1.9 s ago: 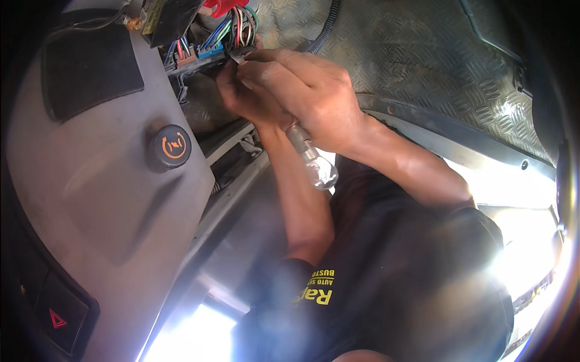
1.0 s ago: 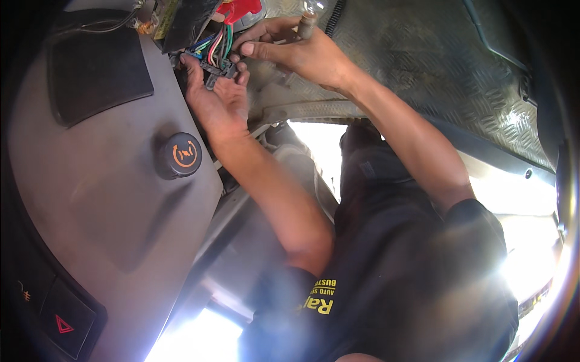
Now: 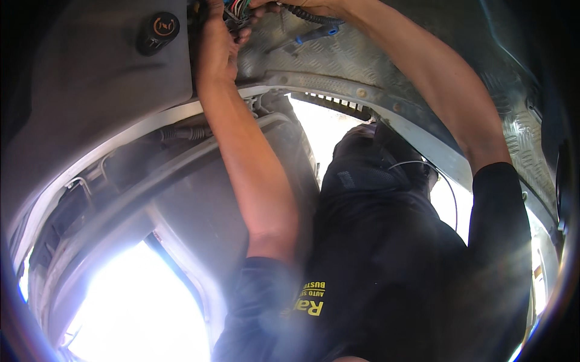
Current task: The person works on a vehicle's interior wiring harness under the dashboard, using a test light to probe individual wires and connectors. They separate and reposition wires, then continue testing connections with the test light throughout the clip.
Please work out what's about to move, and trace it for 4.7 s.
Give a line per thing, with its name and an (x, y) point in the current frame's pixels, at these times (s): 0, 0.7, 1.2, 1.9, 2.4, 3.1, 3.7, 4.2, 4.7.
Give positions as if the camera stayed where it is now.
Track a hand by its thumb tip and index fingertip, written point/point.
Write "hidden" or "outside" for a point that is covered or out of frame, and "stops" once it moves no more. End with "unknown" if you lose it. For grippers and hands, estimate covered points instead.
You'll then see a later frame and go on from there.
fuse box with multicolored wiring harness: (234, 16) (218, 22) (214, 26) (210, 33) (211, 34) (208, 37) (209, 40) (213, 37) (215, 34)
left hand: outside (199, 12)/(229, 4) (192, 26)/(218, 12) (181, 37)/(205, 33) (182, 26)/(219, 8) (189, 32)/(219, 18) (174, 42)/(216, 14) (173, 39)/(208, 11) (176, 34)/(211, 8)
right hand: (247, 3)/outside (231, 10)/(233, 6) (232, 15)/outside (226, 12)/(214, 14) outside (253, 5)/outside (254, 3)/outside (256, 8)/outside (256, 9)/outside

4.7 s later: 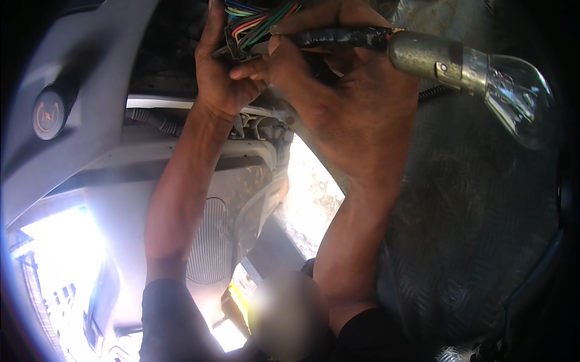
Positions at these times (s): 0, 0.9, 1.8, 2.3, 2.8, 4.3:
test light with bulb and blade probe: (379, 39) (385, 36) (387, 39) (376, 34) (380, 33) (411, 60)
fuse box with multicolored wiring harness: (243, 36) (239, 34) (237, 33) (240, 34) (236, 34) (252, 23)
left hand: (201, 13)/(259, 1) (203, 4)/outside outside outside outside outside/(274, 2)
right hand: (279, 49)/(296, 28) (283, 38)/(300, 23) (287, 36)/(304, 26) (290, 35)/(307, 28) (280, 25)/(297, 21) (324, 17)/(330, 6)

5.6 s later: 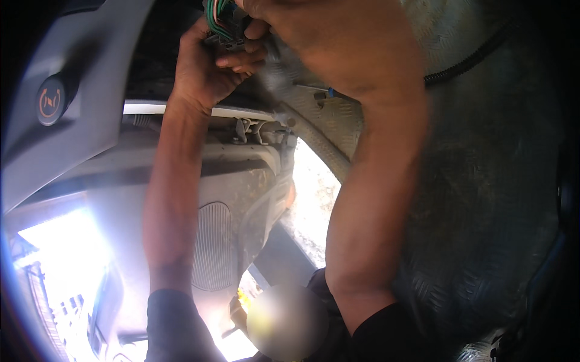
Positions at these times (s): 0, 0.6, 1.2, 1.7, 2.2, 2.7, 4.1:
left hand: (206, 22)/(227, 27) (204, 21)/(220, 24) (210, 11)/(238, 9) (229, 13)/(253, 21) (211, 16)/(241, 27) (204, 18)/(234, 27) (208, 15)/(244, 21)
right hand: outside outside outside outside outside outside outside/(283, 2)

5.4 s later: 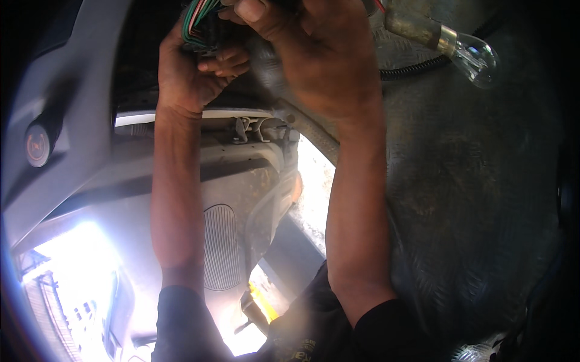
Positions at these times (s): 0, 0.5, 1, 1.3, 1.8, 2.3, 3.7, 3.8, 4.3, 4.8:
test light with bulb and blade probe: (385, 13) (379, 20) hidden hidden hidden (425, 24) outside outside outside outside
fuse box with multicolored wiring harness: (201, 33) (201, 31) (202, 31) (208, 34) (221, 30) (267, 16) (264, 15) (265, 9) (271, 19) outside
left hand: (186, 16)/(220, 22) (193, 7)/(228, 3) (182, 24)/(208, 13) (184, 27)/(207, 18) (187, 22)/(213, 9) (260, 17)/(277, 14) (281, 25)/(269, 1) (283, 21)/outside (284, 35)/(270, 14) (313, 17)/outside
right hand: (242, 1)/outside (248, 14)/(247, 10) (235, 19)/(257, 17) (241, 19)/(266, 14) (245, 5)/outside (389, 6)/outside outside outside (293, 2)/(309, 1) (291, 8)/outside

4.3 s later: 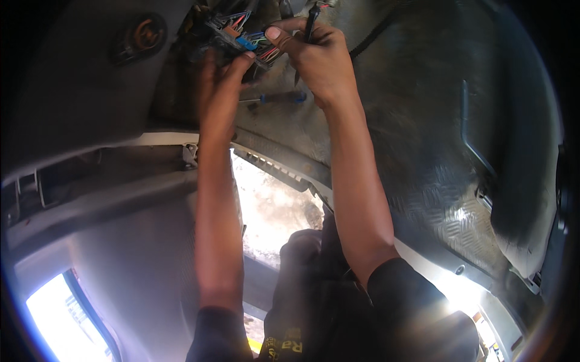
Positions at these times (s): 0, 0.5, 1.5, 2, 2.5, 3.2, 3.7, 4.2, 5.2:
test light with bulb and blade probe: (312, 18) (302, 12) (303, 6) (299, 13) (322, 17) (356, 25) (357, 35) (316, 35) (364, 60)
fuse box with multicolored wiring harness: (240, 43) (246, 29) (255, 23) (260, 40) (245, 34) (246, 27) (249, 25) (254, 20) (263, 21)
left hand: (250, 55)/(227, 43) (272, 42)/(236, 26) (262, 52)/(214, 44) (306, 272)/(304, 277) (230, 56)/(231, 60) outside/(254, 11) outside/(248, 1) outside outside
right hand: (268, 31)/(272, 31) (268, 34)/(269, 30) (277, 22)/(274, 23) (271, 26)/(276, 23) (264, 14)/(264, 14) (341, 17)/(322, 30) (367, 0)/(335, 10) (283, 33)/(289, 24) (386, 23)/(364, 31)

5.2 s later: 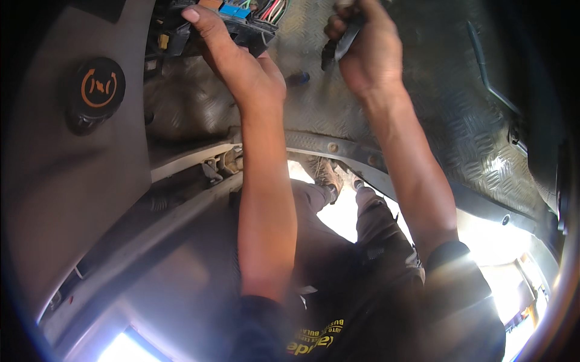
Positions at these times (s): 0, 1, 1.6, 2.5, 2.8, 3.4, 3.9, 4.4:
test light with bulb and blade probe: (353, 27) (295, 26) (303, 23) (313, 24) (359, 28) (364, 18) (333, 49) (309, 68)
fuse box with multicolored wiring harness: (227, 24) (217, 35) (220, 29) (226, 25) (233, 20) (228, 13) (226, 13) (219, 15)
left hand: (183, 15)/outside (165, 34)/(205, 3) (163, 37)/outside (174, 43)/outside (186, 16)/outside (201, 8)/outside (202, 5)/outside (190, 13)/outside
right hand: outside (253, 39)/(274, 36) (262, 27)/(271, 26) (268, 24)/(269, 27) outside/(336, 3) outside (274, 14)/(283, 9) (257, 36)/(265, 20)

